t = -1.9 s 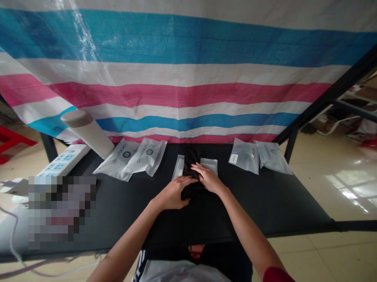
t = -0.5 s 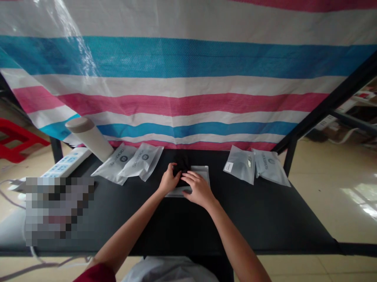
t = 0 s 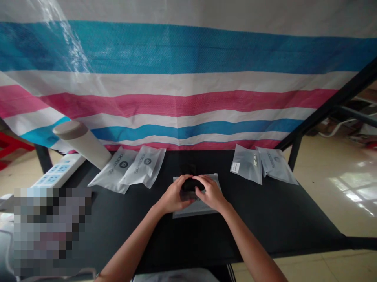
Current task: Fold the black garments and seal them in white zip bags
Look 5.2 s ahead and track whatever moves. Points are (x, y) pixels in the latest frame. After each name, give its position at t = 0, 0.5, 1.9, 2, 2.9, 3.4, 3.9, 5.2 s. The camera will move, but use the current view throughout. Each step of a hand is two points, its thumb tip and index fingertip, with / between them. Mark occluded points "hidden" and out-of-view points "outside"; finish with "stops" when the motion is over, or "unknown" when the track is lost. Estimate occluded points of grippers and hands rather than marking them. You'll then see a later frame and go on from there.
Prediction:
black garment: (190, 179) (191, 181) (203, 183) (199, 187) (194, 196) (199, 191) (196, 192) hidden
frosted white zip bag with logo: (197, 197) (197, 197) (188, 202) (180, 199) (184, 177) (178, 184) (178, 191) (180, 188)
left hand: (194, 198)/(193, 177) (188, 179)/(184, 181) (185, 187)/(183, 191) (182, 185)/(181, 185) (183, 187)/(185, 188) (194, 195)/(194, 195) (196, 199)/(196, 200) (200, 203)/(203, 205)
right hand: (196, 188)/(191, 177) (194, 184)/(196, 170) (203, 186)/(201, 181) (200, 191)/(196, 184) (199, 205)/(190, 195) (198, 179)/(197, 179) (193, 183)/(191, 184) (196, 189)/(203, 184)

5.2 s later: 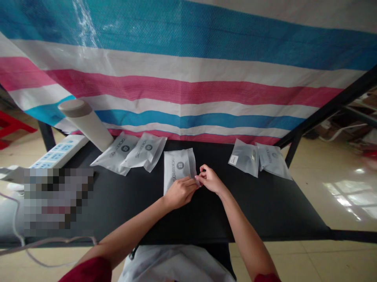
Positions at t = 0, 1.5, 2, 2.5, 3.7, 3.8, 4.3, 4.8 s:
frosted white zip bag with logo: (180, 170) (116, 163) (116, 163) (125, 160) (137, 146) (135, 143) stops
frosted white zip bag with label: (244, 157) (244, 157) (241, 157) (214, 165) (195, 187) (192, 192) (194, 192) (188, 179)
left hand: (197, 188)/(199, 191) (164, 205)/(162, 210) (163, 205)/(162, 207) (138, 171)/(107, 149) (146, 154)/(148, 134) (163, 156)/(168, 142) (197, 161)/(197, 163) (197, 154)/(197, 152)
right hand: (194, 175)/(201, 172) (178, 144)/(178, 143) (234, 158)/(241, 149) (210, 170)/(213, 157) (189, 197)/(191, 176) (190, 197)/(192, 177) (199, 163)/(200, 171) (204, 194)/(202, 198)

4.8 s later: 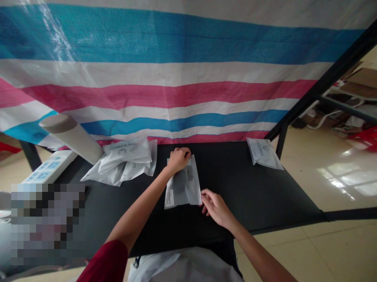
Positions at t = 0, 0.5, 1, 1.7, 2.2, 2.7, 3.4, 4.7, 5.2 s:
frosted white zip bag with label: (183, 183) (182, 182) (185, 183) (188, 207) stops
black garment: hidden (190, 172) (207, 172) (192, 170) (195, 168) (197, 177) (190, 177) (188, 178) (187, 179)
left hand: (190, 156)/(191, 154) (184, 172)/(180, 161) (191, 177)/(185, 163) (175, 175)/(171, 163) (173, 173)/(175, 168) (191, 183)/(187, 170) (175, 174)/(172, 165) (183, 179)/(179, 165) (180, 175)/(178, 165)
right hand: (200, 196)/(199, 200) (187, 171)/(187, 172) (202, 168)/(203, 163) (210, 161)/(208, 160) (217, 160)/(213, 161) (206, 163)/(205, 167) (205, 165)/(206, 162) (230, 157)/(226, 156) (230, 155)/(228, 154)

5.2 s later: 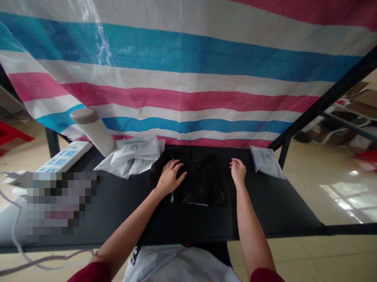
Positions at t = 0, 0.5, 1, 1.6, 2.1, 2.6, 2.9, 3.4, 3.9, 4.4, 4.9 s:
black garment: (191, 178) (194, 177) (197, 176) (202, 181) (199, 182) (198, 171) (197, 169) (197, 175) (198, 174) (197, 179) (200, 178)
left hand: (185, 173)/(184, 164) (155, 159)/(149, 165) (175, 160)/(170, 166) (192, 191)/(192, 170) (177, 199)/(185, 187) (177, 171)/(176, 164) (178, 170)/(174, 160) (183, 171)/(179, 167) (184, 178)/(182, 169) (181, 177)/(180, 177) (174, 177)/(181, 181)
right hand: (234, 160)/(232, 159) (228, 161)/(226, 160) (223, 162)/(220, 161) (216, 167)/(214, 165) (216, 218)/(211, 193) (217, 173)/(216, 174) (212, 173)/(215, 162) (212, 176)/(213, 163) (214, 178)/(212, 166) (218, 174)/(216, 175) (223, 174)/(218, 175)

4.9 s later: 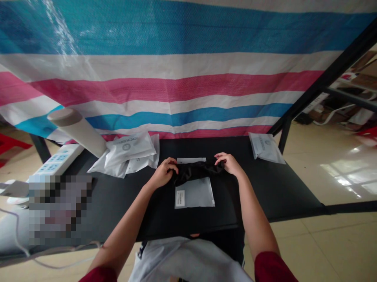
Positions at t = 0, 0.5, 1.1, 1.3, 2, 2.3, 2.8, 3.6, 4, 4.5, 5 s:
frosted white zip bag with label: (194, 186) (197, 175) (192, 191) (192, 191) (192, 191) (192, 191) (192, 191) (196, 198) (195, 192) (187, 178) (180, 173)
black garment: (197, 171) (195, 160) (194, 167) (194, 167) (189, 164) (185, 164) (188, 167) (198, 168) (202, 166) (202, 164) (211, 157)
left hand: (171, 172)/(178, 175) (185, 178)/(181, 173) (185, 191)/(195, 181) (187, 187)/(196, 178) (186, 162)/(180, 156) (183, 160)/(179, 155) (185, 167)/(183, 163) (186, 184)/(185, 161) (195, 191)/(192, 176) (199, 185)/(195, 177) (201, 190)/(189, 180)
right hand: (221, 164)/(216, 166) (215, 155)/(211, 148) (201, 164)/(195, 160) (201, 163)/(195, 160) (186, 183)/(183, 175) (189, 179)/(181, 171) (192, 165)/(193, 161) (202, 169)/(202, 161) (204, 168)/(203, 161) (205, 165)/(204, 156) (212, 161)/(212, 152)

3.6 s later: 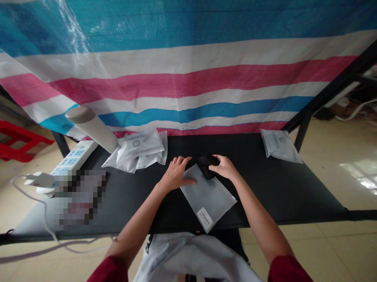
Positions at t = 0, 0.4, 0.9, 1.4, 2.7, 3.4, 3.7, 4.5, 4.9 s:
frosted white zip bag with label: (206, 196) (205, 190) (196, 176) (189, 170) (200, 152) (192, 156) (189, 159) (182, 151) (189, 153)
black garment: (207, 165) (210, 163) (211, 162) (220, 154) (206, 173) (208, 172) (211, 170) (209, 170) (204, 166)
left hand: (195, 180)/(193, 158) (203, 188)/(201, 173) (208, 182)/(203, 174) (209, 188)/(198, 177) (195, 170)/(198, 169) (198, 171)/(199, 172) (201, 173)/(202, 175) (179, 167)/(187, 163) (185, 169)/(190, 154)
right hand: (211, 167)/(210, 158) (213, 165)/(211, 158) (214, 162)/(213, 153) (221, 158)/(221, 149) (210, 174)/(203, 167) (206, 169)/(202, 166) (211, 161)/(213, 163) (216, 167)/(208, 162) (211, 166)/(205, 161)

